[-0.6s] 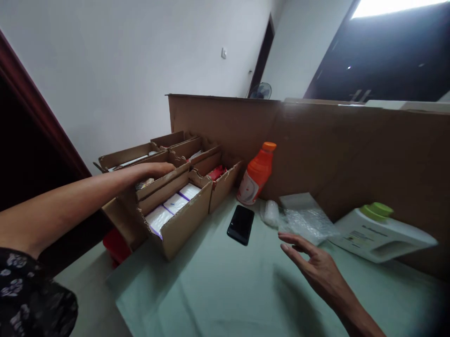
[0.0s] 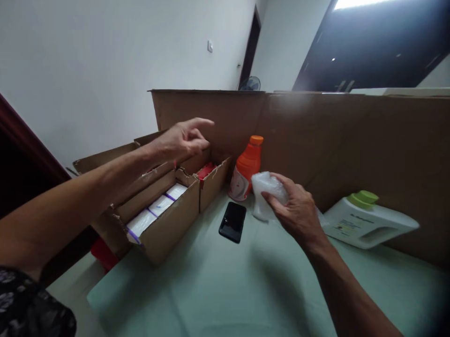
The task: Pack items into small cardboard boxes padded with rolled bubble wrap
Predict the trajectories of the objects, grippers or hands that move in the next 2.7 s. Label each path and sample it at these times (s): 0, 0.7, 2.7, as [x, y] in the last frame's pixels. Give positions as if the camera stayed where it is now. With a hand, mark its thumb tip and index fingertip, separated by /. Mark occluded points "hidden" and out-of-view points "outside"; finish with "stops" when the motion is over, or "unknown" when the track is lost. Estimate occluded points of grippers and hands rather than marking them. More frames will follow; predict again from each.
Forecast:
curled bubble wrap sheet: [268, 190] [269, 206] [273, 200]
left hand: [206, 154]/[215, 141] [190, 158]/[191, 158] unknown
right hand: [261, 192]/[268, 174] [260, 215]/[262, 209] [259, 212]/[267, 204]

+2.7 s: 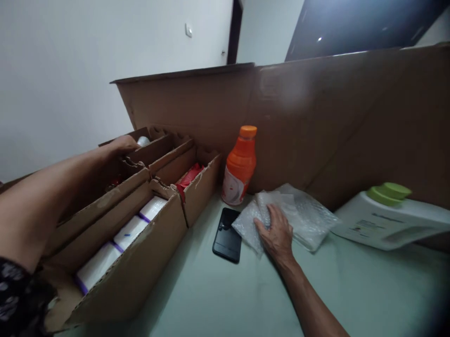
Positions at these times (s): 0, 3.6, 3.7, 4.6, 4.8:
right hand: [257, 217]/[265, 205] [244, 212]/[242, 212] [243, 214]/[240, 213] outside outside

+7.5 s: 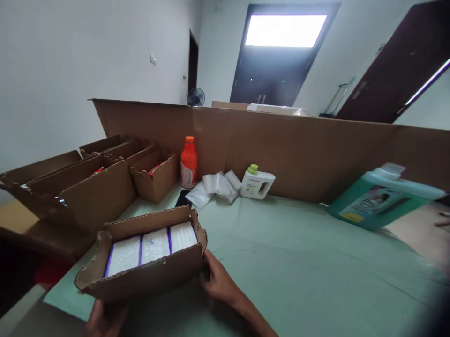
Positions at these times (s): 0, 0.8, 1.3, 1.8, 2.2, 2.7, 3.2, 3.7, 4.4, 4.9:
cardboard box of white and purple packs: [146, 255] [244, 234] [244, 233] [243, 232] [242, 230] [235, 211] [241, 205] stops
large bubble wrap sheet: [198, 196] [198, 196] [203, 194] [158, 223] [202, 279] [218, 248] [227, 242] [210, 285] [222, 304] [233, 297]
left hand: [128, 291]/[116, 278] [188, 244]/[196, 230] [196, 201]/[201, 199] [142, 227]/[143, 226] [183, 271]/[186, 271] [200, 236]/[203, 238] [209, 228]/[214, 230] [173, 280]/[181, 254] [190, 291]/[188, 254] [209, 236]/[200, 216]
right hand: [197, 282]/[195, 243] [260, 261]/[260, 255] unknown

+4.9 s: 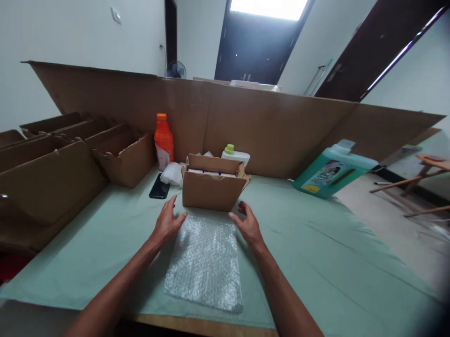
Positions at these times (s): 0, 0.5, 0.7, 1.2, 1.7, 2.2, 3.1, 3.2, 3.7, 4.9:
large bubble wrap sheet: [205, 262] [205, 262] [207, 263] [206, 261] [205, 254] [208, 255] [208, 254] [204, 254] [195, 249] [198, 248]
left hand: [184, 214]/[177, 196] [182, 205]/[179, 190] [190, 241]/[198, 224] [182, 256]/[186, 236] [166, 284]/[178, 256] [178, 251]/[177, 258] [180, 246]/[178, 251] [176, 247]/[173, 252] [178, 248]/[182, 245] [167, 235]/[164, 231]
right hand: [230, 213]/[236, 203] [230, 206]/[233, 198] [214, 237]/[211, 222] [246, 266]/[241, 248] [237, 280]/[228, 275] [236, 264]/[236, 256] [233, 249]/[235, 256] [228, 247]/[230, 252] [205, 257]/[202, 242] [229, 234]/[231, 234]

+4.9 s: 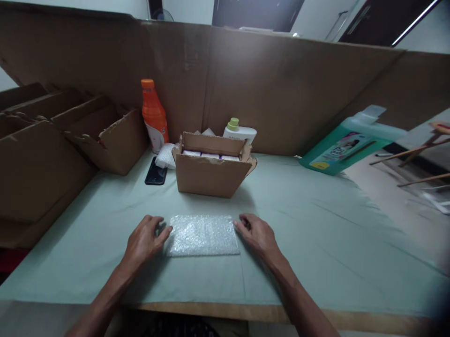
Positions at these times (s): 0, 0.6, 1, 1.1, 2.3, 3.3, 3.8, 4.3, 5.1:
cardboard box of white and purple packs: [213, 168] [213, 168] [213, 168] [213, 168] [213, 168] [177, 171] [243, 205] [247, 203] [358, 201]
large bubble wrap sheet: [202, 235] [202, 244] [219, 197] [231, 171] [218, 152] [177, 164] [239, 196] [241, 194] hidden
left hand: [169, 224]/[165, 219] [171, 243]/[167, 219] [172, 215]/[186, 203] [178, 191]/[190, 173] [200, 136]/[200, 144] [152, 195]/[142, 181] [208, 212]/[203, 194] [215, 212]/[208, 197] unknown
right hand: [235, 219]/[236, 218] [229, 247]/[228, 226] [260, 213]/[249, 201] [268, 187]/[257, 171] [254, 136]/[254, 150] [206, 195]/[210, 182] [258, 240]/[270, 216] [269, 238]/[271, 213] unknown

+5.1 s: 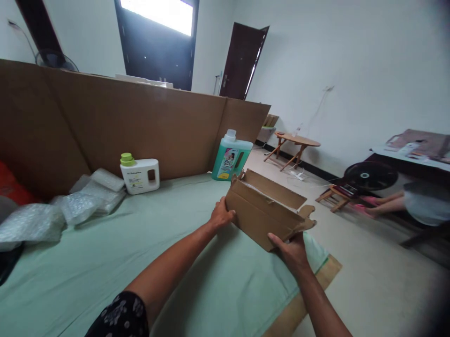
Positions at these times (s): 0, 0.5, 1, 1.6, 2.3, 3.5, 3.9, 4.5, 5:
cardboard box of white and purple packs: [234, 201] [264, 186] [259, 183] [207, 185] stops
cardboard box of red packets: outside outside outside outside outside outside [133, 221] [139, 214] [138, 209]

